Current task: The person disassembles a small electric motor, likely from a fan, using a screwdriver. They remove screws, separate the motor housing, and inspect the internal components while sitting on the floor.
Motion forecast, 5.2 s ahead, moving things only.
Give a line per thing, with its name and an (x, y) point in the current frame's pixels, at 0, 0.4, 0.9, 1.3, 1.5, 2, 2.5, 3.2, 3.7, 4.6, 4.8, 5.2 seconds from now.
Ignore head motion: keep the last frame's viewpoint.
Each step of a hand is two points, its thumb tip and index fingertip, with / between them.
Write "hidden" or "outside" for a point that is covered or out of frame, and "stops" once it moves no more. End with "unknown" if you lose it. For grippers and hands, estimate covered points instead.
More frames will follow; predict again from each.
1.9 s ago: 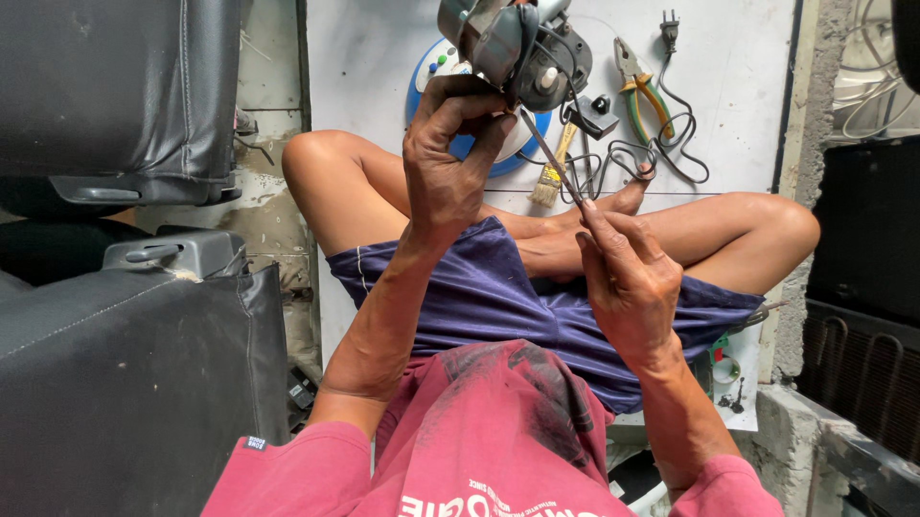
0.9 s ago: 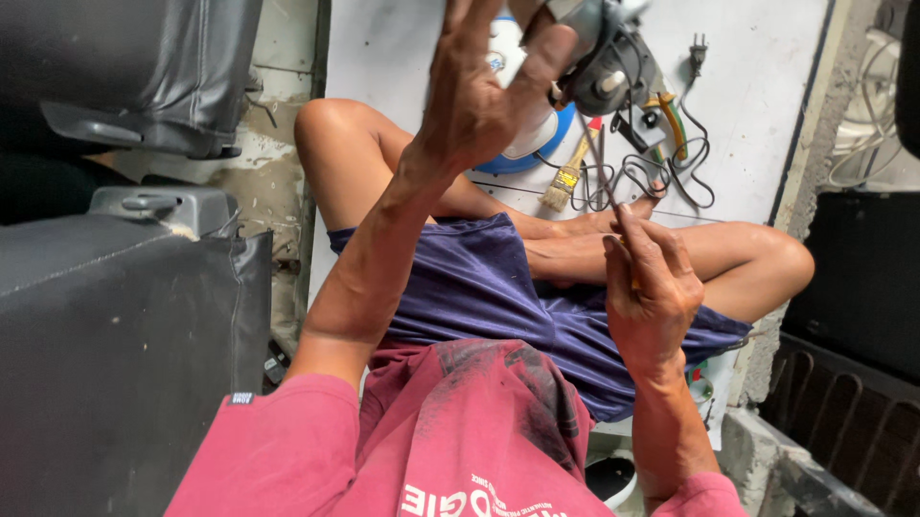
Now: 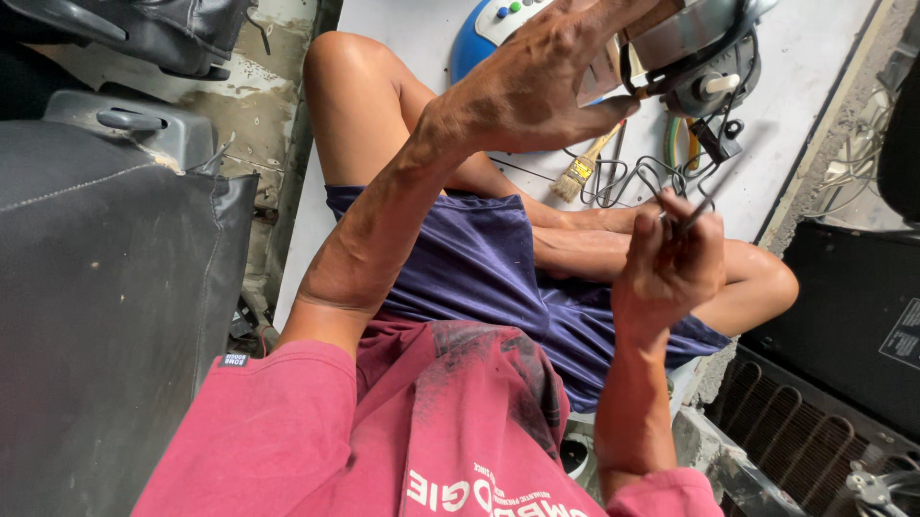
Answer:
grey metal fan motor: (693, 46) (695, 45) (708, 52) (715, 65) (717, 68) (716, 72) (696, 77) (697, 47) (729, 32) (725, 29) (725, 31) (731, 25)
long screwdriver with amber handle: (704, 204) (726, 170) (757, 168) (759, 153) (759, 151) (753, 139) (753, 148) (686, 256) (726, 220) (732, 206) (750, 211) (745, 219)
left hand: (616, 111)/(675, 4) (639, 74)/outside (656, 56)/(658, 29) unknown
right hand: (654, 211)/(667, 196) (634, 119)/(658, 121) (669, 107)/(678, 114) (683, 98)/(684, 105) (680, 95)/(679, 105) (678, 90)/(682, 92) (666, 112)/(675, 101) (667, 265)/(716, 219) (730, 266)/(751, 244) (742, 252)/(768, 231) (770, 255)/(790, 227) (743, 258)/(790, 229)

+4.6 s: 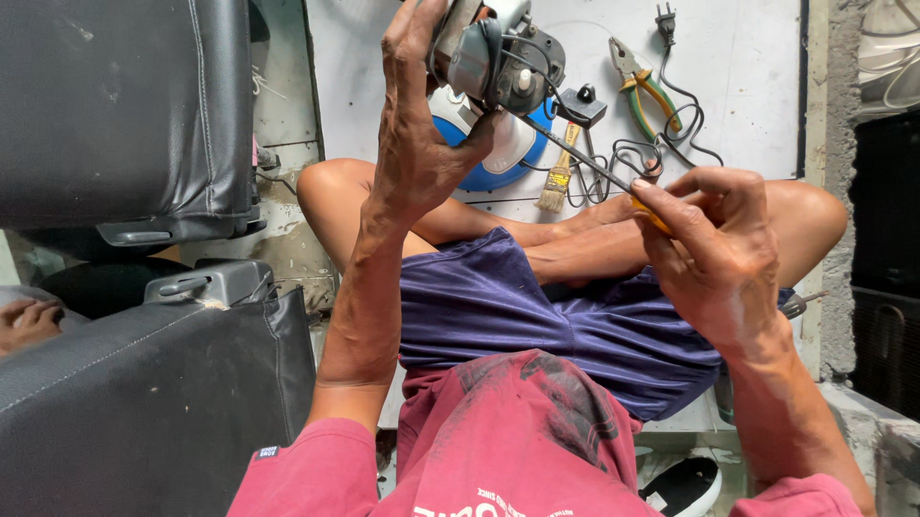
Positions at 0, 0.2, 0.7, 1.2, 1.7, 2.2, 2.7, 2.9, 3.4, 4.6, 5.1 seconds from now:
grey metal fan motor: (493, 55) (493, 56) (493, 51) (493, 40) stops
right hand: (646, 210)/(641, 185) (657, 206)/(658, 174) (639, 217)/(658, 175) (641, 216)/(649, 170) (632, 223)/(646, 184) (624, 227)/(631, 186) (642, 209)/(638, 183) (637, 210)/(631, 164) (631, 219)/(637, 170) (618, 223)/(616, 177) (624, 217)/(627, 170)

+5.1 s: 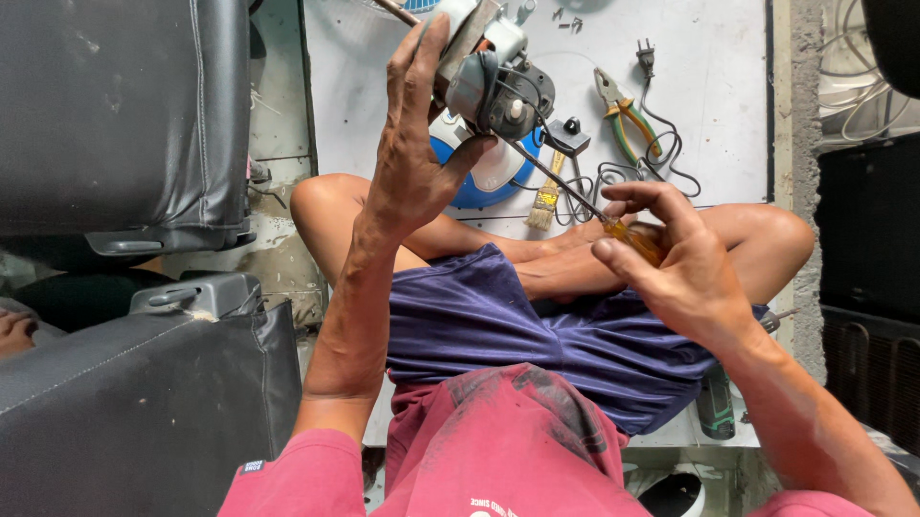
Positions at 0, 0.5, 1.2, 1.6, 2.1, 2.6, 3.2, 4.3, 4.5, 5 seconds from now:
long screwdriver with amber handle: (589, 207) (587, 205) (588, 201) (584, 201) (586, 208) (613, 257) (611, 21) outside outside (606, 70)
left hand: (500, 135)/(439, 28) (499, 134)/(440, 28) (489, 130)/(439, 24) (469, 96)/(433, 21) (472, 93)/(437, 20) (463, 91)/(432, 18) (445, 93)/(419, 21) (447, 85)/(426, 15) (450, 79)/(429, 10) (494, 112)/(431, 12)
right hand: (610, 238)/(612, 194) (605, 238)/(605, 198) (605, 222)/(593, 200) (606, 229)/(589, 198) (602, 225)/(584, 204) (628, 274)/(603, 240) (620, 41)/(611, 44) outside outside (561, 104)/(557, 94)

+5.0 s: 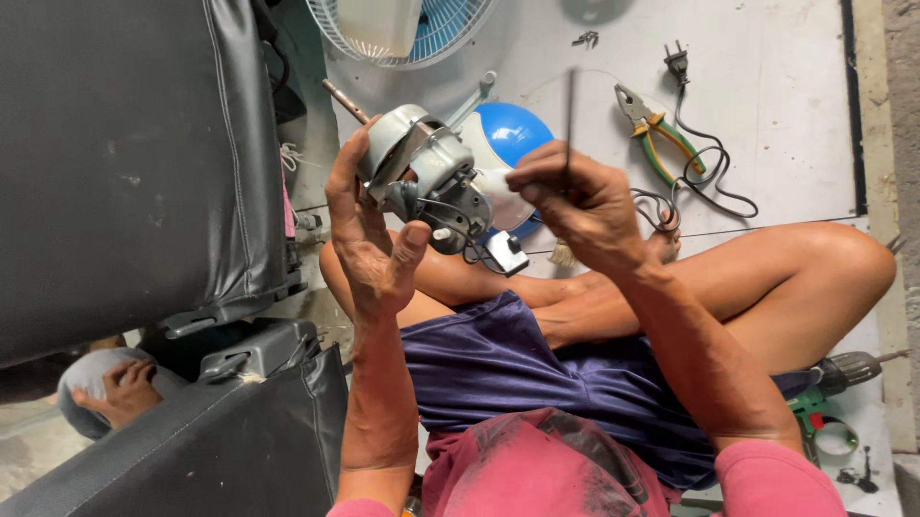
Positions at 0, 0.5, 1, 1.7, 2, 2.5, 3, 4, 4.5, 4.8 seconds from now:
long screwdriver with amber handle: (568, 144) (543, 143) (531, 141) (509, 135) (508, 128) (506, 133) (506, 134) (512, 132) (510, 133) (521, 124)
right hand: (523, 185)/(516, 176) (485, 194)/(483, 182) (479, 193)/(482, 181) (477, 186)/(478, 195) (479, 182)/(479, 191) (484, 187)/(482, 197) (487, 182)/(482, 193) (483, 185)/(480, 194) (482, 179)/(483, 202) (479, 182)/(484, 191)

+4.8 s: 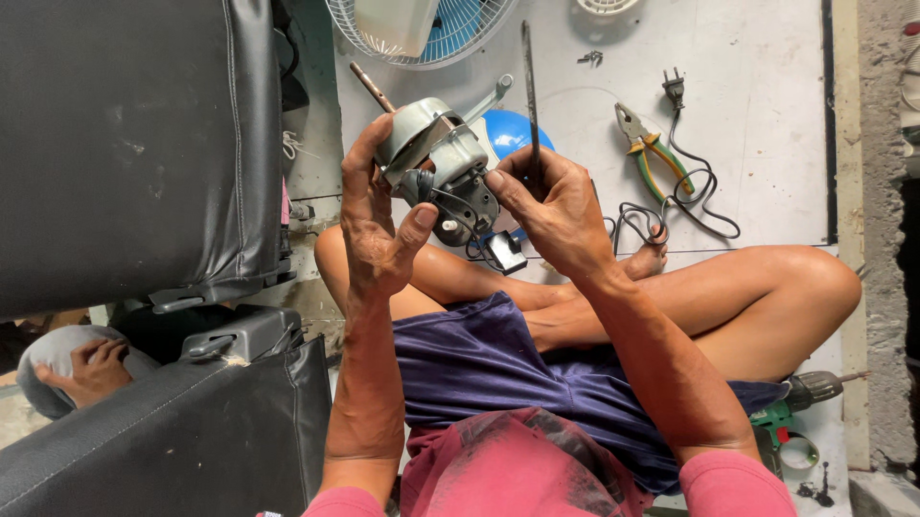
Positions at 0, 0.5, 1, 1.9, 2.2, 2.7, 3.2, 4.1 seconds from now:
grey metal fan motor: (437, 161) (437, 160) (435, 165) (453, 167) (458, 164) stops
long screwdriver with amber handle: (533, 122) (530, 122) (516, 125) (591, 282) (574, 275) stops
left hand: (432, 212)/(380, 125) (432, 211)/(380, 123) (432, 214)/(380, 124) (451, 143)/(460, 88) stops
right hand: (488, 173)/(492, 184) (491, 175)/(492, 187) (510, 177)/(498, 174) (612, 328)/(617, 296) (593, 319)/(594, 289) (594, 315)/(598, 288) (596, 313)/(598, 287) (599, 315)/(613, 272)

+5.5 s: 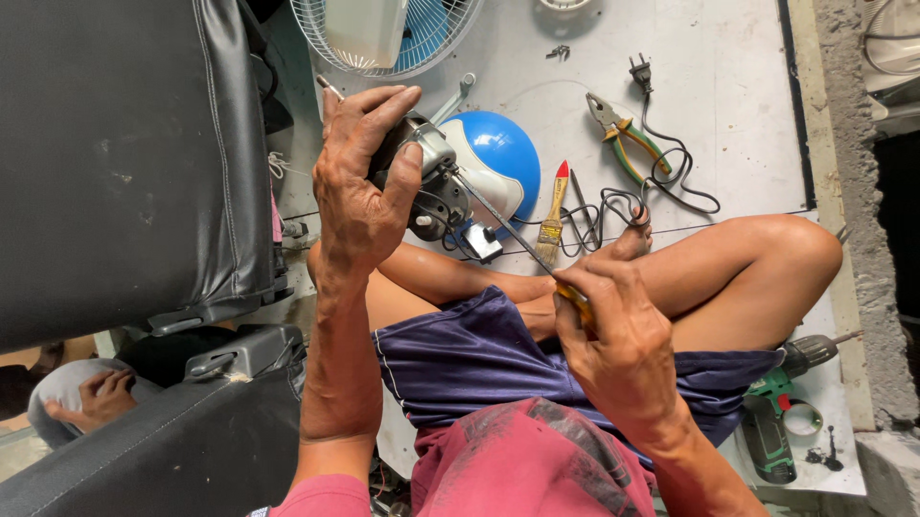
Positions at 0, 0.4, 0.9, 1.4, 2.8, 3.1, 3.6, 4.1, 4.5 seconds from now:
right hand: (555, 292)/(560, 267) (556, 293)/(551, 264) (564, 301)/(539, 267) (563, 290)/(550, 254) (574, 273)/(554, 247) (568, 286)/(554, 249) (562, 289)/(553, 245) (564, 281)/(558, 241) (572, 273)/(551, 243)

